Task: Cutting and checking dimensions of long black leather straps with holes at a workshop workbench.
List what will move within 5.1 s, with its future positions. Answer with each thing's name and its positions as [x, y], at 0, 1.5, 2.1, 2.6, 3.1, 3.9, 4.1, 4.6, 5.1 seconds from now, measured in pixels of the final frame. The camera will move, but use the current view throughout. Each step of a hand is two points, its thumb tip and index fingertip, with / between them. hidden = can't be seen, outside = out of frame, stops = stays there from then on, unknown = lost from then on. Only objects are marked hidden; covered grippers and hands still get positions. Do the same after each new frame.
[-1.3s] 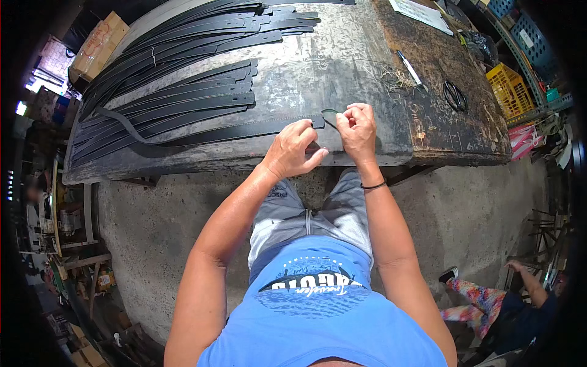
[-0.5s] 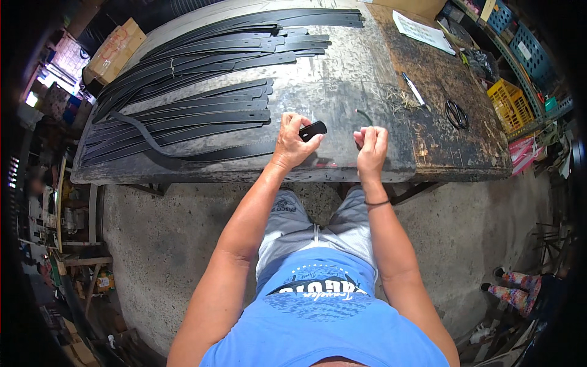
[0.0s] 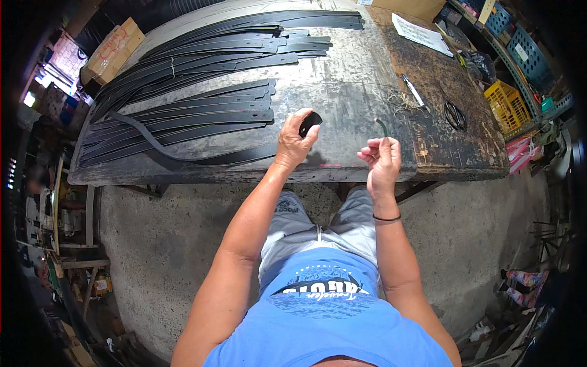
long black leather strap: [197, 161] [206, 153] [182, 147] [178, 153] [179, 156] [170, 157] [170, 157] [165, 155] [165, 154]
large black scissors: [453, 111] [446, 109] [446, 132] [334, 176] [333, 194] [358, 180] [365, 173] [344, 173] [343, 180]
small curved green tool: [382, 127] [457, 160] stops
left hand: [317, 129]/[309, 110] [300, 133]/[301, 122] [292, 113]/[279, 112] [287, 136]/[284, 128] [291, 146]/[287, 140] [290, 130]/[272, 120] [311, 139]/[291, 117] [302, 146]/[291, 123] [304, 156]/[294, 133]
right hand: [387, 139]/[379, 141] [449, 115]/[450, 112] [433, 135]/[433, 125] [326, 202]/[341, 166] [325, 217]/[340, 183] [344, 202]/[359, 174] [352, 197]/[366, 168] [338, 202]/[349, 162] [340, 210]/[350, 168]

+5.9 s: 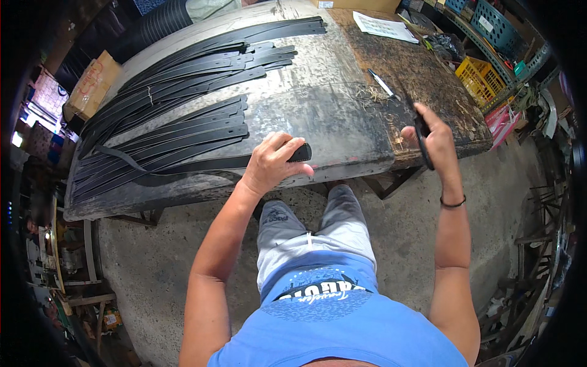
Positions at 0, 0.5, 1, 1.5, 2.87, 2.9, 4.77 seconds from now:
long black leather strap: [163, 172] [175, 168] [176, 168] [187, 169] [276, 111] [280, 108] hidden
large black scissors: [419, 126] [426, 95] [424, 104] stops
left hand: [311, 173]/[301, 141] [313, 166]/[313, 146] [269, 190]/[261, 159] [322, 168]/[303, 157] [293, 122]/[288, 110] [293, 121]/[287, 110] [210, 120]/[192, 116]
right hand: [404, 128]/[413, 109] [415, 97]/[430, 92] [420, 100]/[426, 95] [343, 181]/[316, 133] [501, 106]/[498, 94] [498, 108]/[495, 95] unknown

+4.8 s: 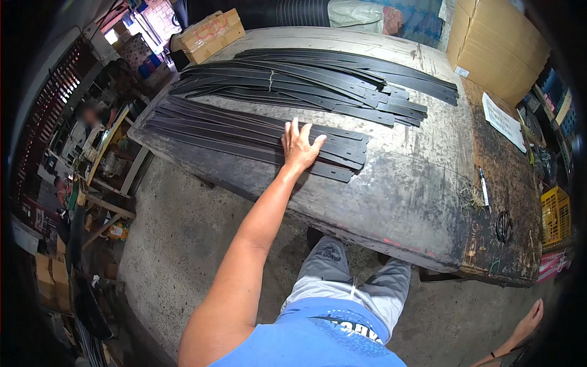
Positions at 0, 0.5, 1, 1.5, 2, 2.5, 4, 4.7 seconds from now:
long black leather strap: hidden [302, 70] [297, 77] [295, 145] [319, 162] [325, 166] [289, 162] [275, 163]
small curved green tool: [494, 263] [494, 263] [493, 263] [491, 263] [500, 270] hidden hidden [434, 207]
left hand: [326, 138]/[310, 124] [348, 98]/[347, 89] [343, 106]/[352, 94] [334, 204]/[352, 188] [390, 215]/[401, 190] [472, 301]/[488, 277] [381, 212]/[382, 208] [387, 210]/[387, 211]

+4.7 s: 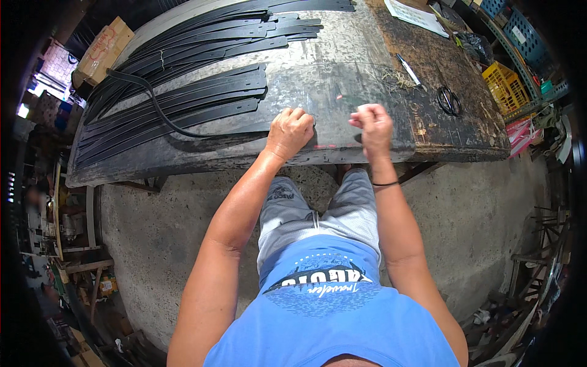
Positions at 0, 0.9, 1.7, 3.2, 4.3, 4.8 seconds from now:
small curved green tool: [353, 99] [322, 122] [330, 109] [340, 101] [323, 113] [322, 114]
right hand: [363, 107]/[362, 110] [332, 127]/[335, 126] [338, 114]/[342, 117] [346, 108]/[348, 114] [330, 119]/[336, 120] [330, 119]/[335, 120]

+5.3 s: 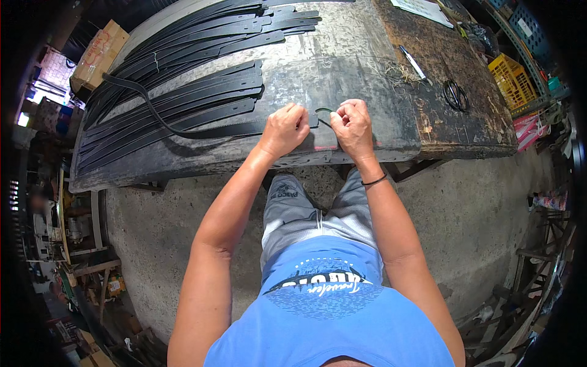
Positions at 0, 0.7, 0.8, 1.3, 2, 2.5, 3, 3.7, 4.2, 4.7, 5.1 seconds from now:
long black leather strap: [174, 131] [173, 133] [173, 133] [173, 133] [173, 133] [174, 132] [169, 132] [211, 132] [221, 131] stops
small curved green tool: [326, 109] [322, 111] [322, 111] [331, 105] [342, 101] [351, 104] [324, 109] [389, 105] [402, 215] [400, 266] [395, 270]
left hand: [302, 120]/[298, 120] [301, 133]/[295, 133] [302, 134]/[296, 133] [307, 128]/[308, 114] [304, 128]/[297, 124] [308, 122]/[307, 114] [304, 118]/[300, 116] [295, 116]/[306, 106] [287, 108]/[292, 99] [286, 103]/[290, 93] [286, 103]/[291, 92]
right hand: [332, 116]/[338, 117] [331, 117]/[336, 118] [331, 116]/[336, 118] [337, 112]/[342, 115] [349, 107]/[351, 112] [350, 104]/[352, 110] [334, 115]/[338, 117] [397, 117]/[392, 120] [422, 249]/[420, 250] [401, 272]/[400, 272] [398, 277]/[396, 276]

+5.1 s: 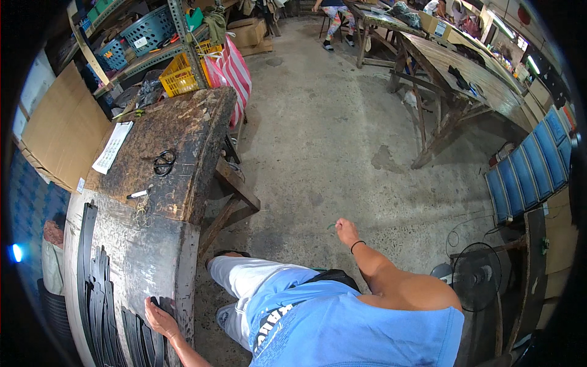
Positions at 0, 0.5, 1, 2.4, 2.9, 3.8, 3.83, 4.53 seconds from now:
long black leather strap: [160, 353] [158, 351] [136, 358] [151, 345] [136, 356] [135, 358] [135, 360] [142, 362]
large black scissors: [161, 161] [161, 161] [161, 161] [161, 161] [161, 161] [161, 170] [158, 171] [183, 261]
small curved green tool: [331, 227] [390, 152] [355, 186] [243, 145] [196, 169] hidden hidden [164, 196]
left hand: [151, 305]/[145, 298] [148, 304]/[143, 298] [157, 293]/[155, 285] [169, 296]/[158, 288] [168, 294]/[158, 285] [171, 297]/[158, 288] [169, 299]/[156, 288] [150, 303]/[154, 298]
right hand: [338, 225]/[338, 225] [394, 158]/[393, 154] [356, 186]/[355, 184] [246, 134]/[247, 136] [189, 160]/[193, 161] [166, 168]/[165, 165] [164, 170]/[163, 167] [191, 264]/[187, 258]

